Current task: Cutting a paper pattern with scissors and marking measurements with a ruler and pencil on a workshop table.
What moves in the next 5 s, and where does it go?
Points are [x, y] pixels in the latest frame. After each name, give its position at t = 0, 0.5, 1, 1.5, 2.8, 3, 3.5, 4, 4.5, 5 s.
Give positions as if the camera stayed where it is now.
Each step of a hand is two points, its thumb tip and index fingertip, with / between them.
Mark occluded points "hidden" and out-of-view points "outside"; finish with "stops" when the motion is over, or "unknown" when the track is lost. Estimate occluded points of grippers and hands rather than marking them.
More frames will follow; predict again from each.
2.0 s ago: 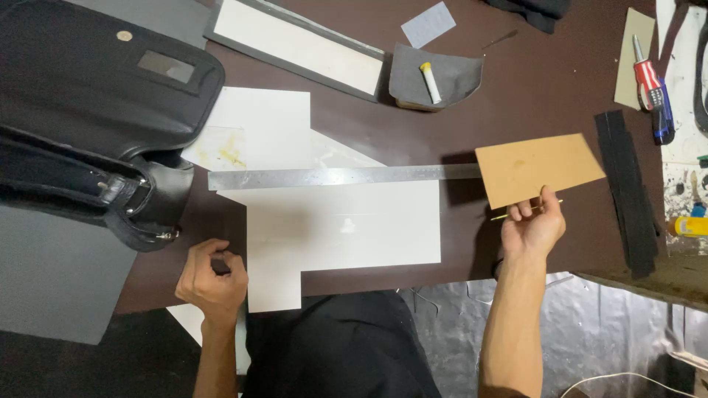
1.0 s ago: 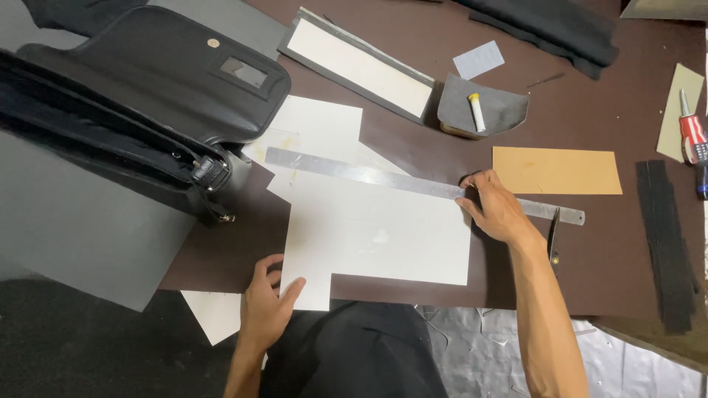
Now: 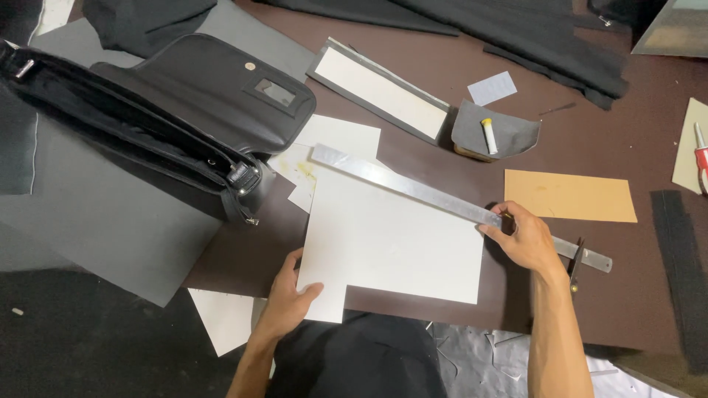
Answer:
steel ruler: [454, 206] [477, 186] [529, 212] stops
white paper pattern sheet: [374, 227] [378, 224] [373, 209] [620, 247] [373, 220] [368, 220] [370, 218] [412, 176] [365, 86] [397, 63]
black-handled scissors: [575, 276] [575, 276] [575, 276] [575, 276] [575, 276] [575, 276] [577, 299] [575, 300] [490, 302] [421, 305]
thin gold pen refill: [502, 216] hidden hidden hidden hidden hidden [507, 229] stops
glue-stained white sheet: [294, 169] [294, 169] [294, 169] [370, 198] [507, 174] stops
left hand: [318, 285]/[312, 251] [309, 227]/[330, 208] [343, 211]/[335, 184] [342, 197]/[335, 167] [372, 272]/[391, 265] [352, 285]/[357, 252] [373, 288]/[332, 242] [399, 262]/[375, 211] [356, 139]/[332, 95] [385, 103]/[365, 39]
right hand: [481, 228]/[495, 220] [485, 217]/[497, 186] [379, 251]/[370, 233] [655, 313]/outside [487, 224]/[492, 200] [492, 230]/[499, 195] [562, 313]/[577, 313] [544, 326]/[562, 327] [470, 323]/[453, 317] [407, 350]/[403, 341]

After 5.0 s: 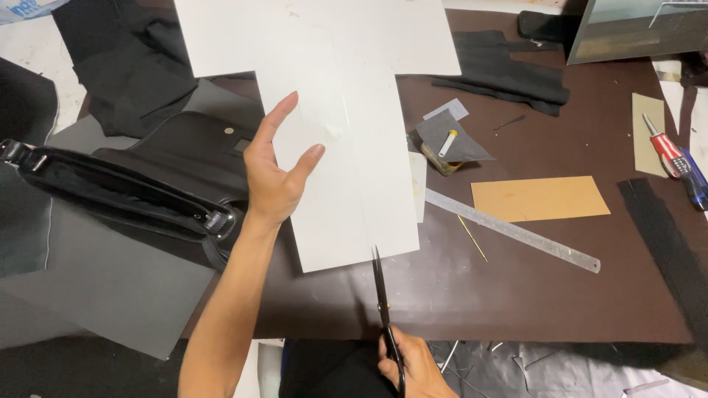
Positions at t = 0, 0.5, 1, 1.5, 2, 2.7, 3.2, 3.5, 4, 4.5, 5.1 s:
white paper pattern sheet: [332, 111] [330, 115] [327, 115] [325, 115] [327, 113] [326, 111] [329, 114] [335, 121] [341, 126] [341, 129] [354, 142]
left hand: [318, 144]/[293, 99] [319, 146]/[294, 103] [316, 146]/[292, 104] [315, 145]/[289, 104] [316, 146]/[289, 103] [316, 148]/[290, 105] [318, 153]/[290, 109] [325, 162]/[299, 118] [328, 167]/[304, 122] [331, 168]/[305, 124] [340, 181]/[318, 137]
right hand: [385, 364]/[388, 360] [380, 362]/[385, 362] [375, 358]/[386, 362] [373, 356]/[387, 361] [372, 352]/[386, 357] [374, 346]/[389, 358] [372, 347]/[387, 360] [370, 341]/[385, 354] [368, 341]/[382, 352] [366, 337]/[382, 356] [368, 333]/[381, 348]

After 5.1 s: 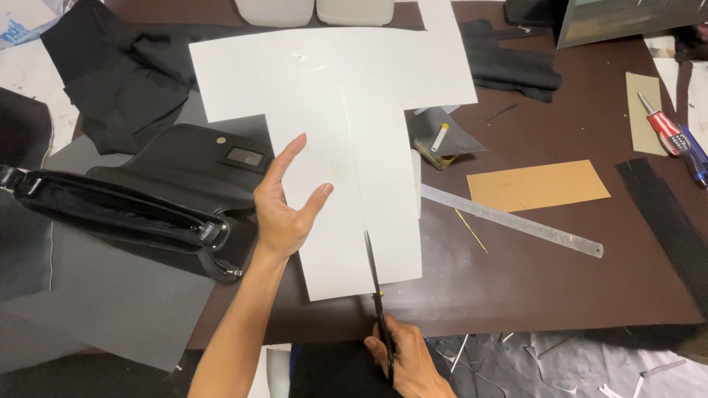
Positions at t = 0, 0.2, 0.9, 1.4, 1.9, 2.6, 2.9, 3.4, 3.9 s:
white paper pattern sheet: [337, 144] [339, 143] [356, 159] [359, 163] [376, 184] [376, 189] [387, 196] [385, 199] [387, 215]
black-handled scissors: [378, 304] [379, 302] [384, 295] [384, 294] [391, 287] [390, 287] [400, 275] [397, 276] [408, 264]
left hand: [327, 185]/[302, 141] [330, 184]/[304, 141] [343, 201]/[320, 159] [344, 206]/[322, 163] [360, 227]/[341, 183] [360, 232]/[343, 190] [370, 248]/[354, 206] [371, 250]/[356, 207] [380, 268]/[367, 224]
right hand: [367, 335]/[382, 348] [367, 330]/[384, 348] [369, 323]/[383, 338] [368, 323]/[381, 342] [377, 319]/[378, 328] [374, 317]/[382, 333] [385, 308]/[385, 317] [380, 304]/[395, 325] [391, 293]/[386, 304]

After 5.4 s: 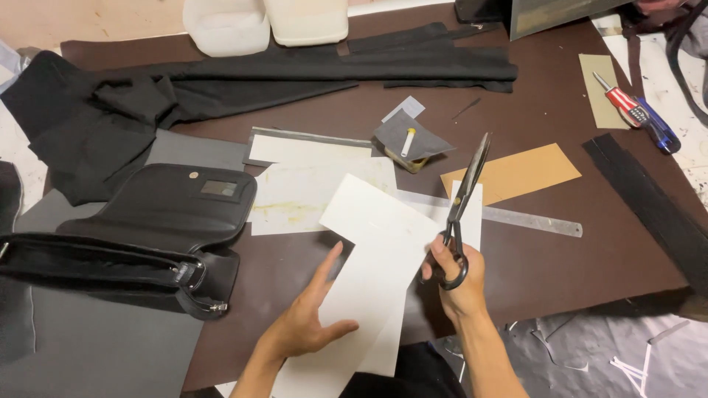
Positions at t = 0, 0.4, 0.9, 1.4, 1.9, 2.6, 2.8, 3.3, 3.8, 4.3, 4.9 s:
steel ruler: [492, 216] [492, 216] [492, 216] [492, 216] [492, 216] [492, 216] [492, 216] [492, 216] [492, 216] [470, 258] [503, 246]
white paper pattern sheet: [360, 282] [330, 263] [322, 235] outside outside outside outside [311, 378] [319, 326] [322, 308] [305, 312]
black-handled scissors: [458, 212] [471, 227] [436, 242] [431, 229] [440, 268] stops
left hand: [357, 323]/[337, 248] [229, 289]/[237, 285] [350, 266]/[352, 253] outside outside outside/[288, 378] outside/[319, 378] [367, 381]/[364, 354] [359, 346]/[338, 310] [367, 338]/[344, 301] [364, 343]/[343, 302]
right hand: [432, 241]/[433, 252] [445, 243]/[458, 253] [406, 266]/[407, 278] [456, 311]/[476, 323] [478, 332]/[478, 334] [430, 314]/[430, 308] [448, 329]/[447, 321] [467, 362]/[465, 367] [476, 235]/[479, 221] [495, 226]/[495, 218] [590, 231]/[599, 240]

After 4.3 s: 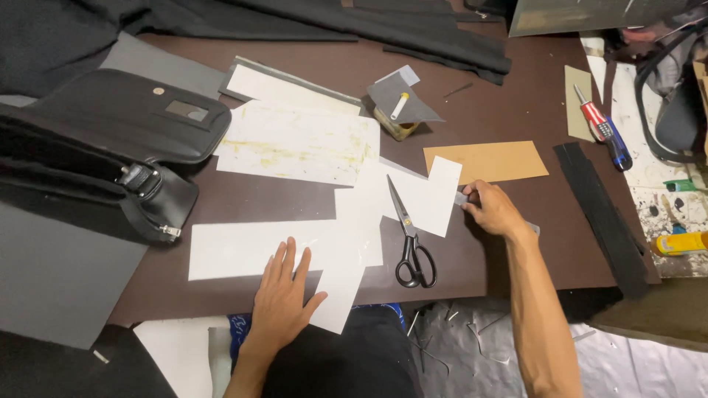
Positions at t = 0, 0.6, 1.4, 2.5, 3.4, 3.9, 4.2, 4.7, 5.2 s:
tan rectangular card: [489, 161] [489, 161] [489, 161] [489, 161] [489, 161] [548, 162] [498, 168] stops
steel ruler: [459, 199] [501, 201] [615, 226] [425, 265] [419, 265] [426, 264] [427, 265] [430, 263] [428, 268]
white paper pattern sheet: [288, 245] [268, 247] stops
zigzag white paper offcut: [384, 199] [384, 199] [384, 199] [384, 199] [384, 199] [384, 199] [389, 196] [543, 128] [508, 148]
left hand: [325, 291]/[308, 250] [322, 295]/[308, 250] [288, 287]/[279, 258] [304, 274]/[298, 258] [305, 279]/[301, 263] stops
right hand: [466, 205]/[467, 198] [550, 221]/[555, 231] [657, 331]/[643, 350] [485, 235]/[495, 225] [431, 203]/[442, 182] [479, 169]/[495, 162] [434, 184]/[437, 180] [602, 185]/[600, 178] [431, 213]/[429, 200]

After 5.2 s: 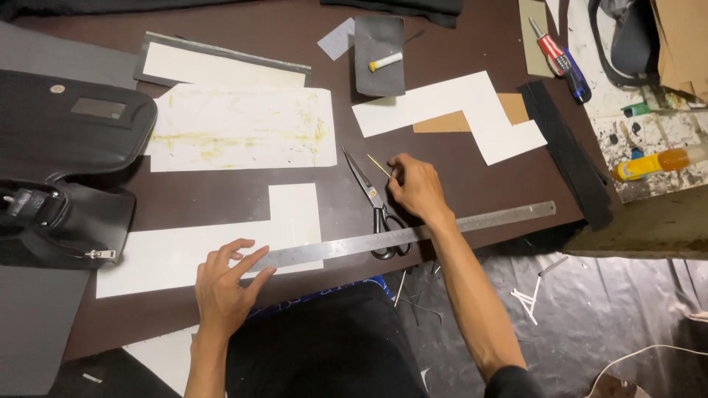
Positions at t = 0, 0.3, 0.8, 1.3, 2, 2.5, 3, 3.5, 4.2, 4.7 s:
steel ruler: [399, 237] [397, 238] [399, 239] [396, 241] [419, 242] [431, 234] [425, 229] [424, 224] stops
black-handled scissors: [377, 203] [377, 203] [393, 134] [410, 129] stops
thin gold pen refill: [382, 168] [379, 153] [373, 200] [367, 249] [385, 245] [404, 236] [402, 229] [399, 224] stops
left hand: [272, 269]/[267, 251] [274, 268]/[268, 252] [275, 271]/[270, 255] [255, 271]/[256, 256] [264, 267]/[261, 244] [255, 254]/[257, 232] [285, 277]/[283, 263] stops
right hand: [395, 178]/[391, 165] [389, 176]/[390, 170] [384, 146]/[388, 123] [364, 257]/[360, 242] [396, 262]/[381, 244] [411, 253]/[398, 236] [412, 248]/[399, 231] [413, 244]/[400, 227] stops

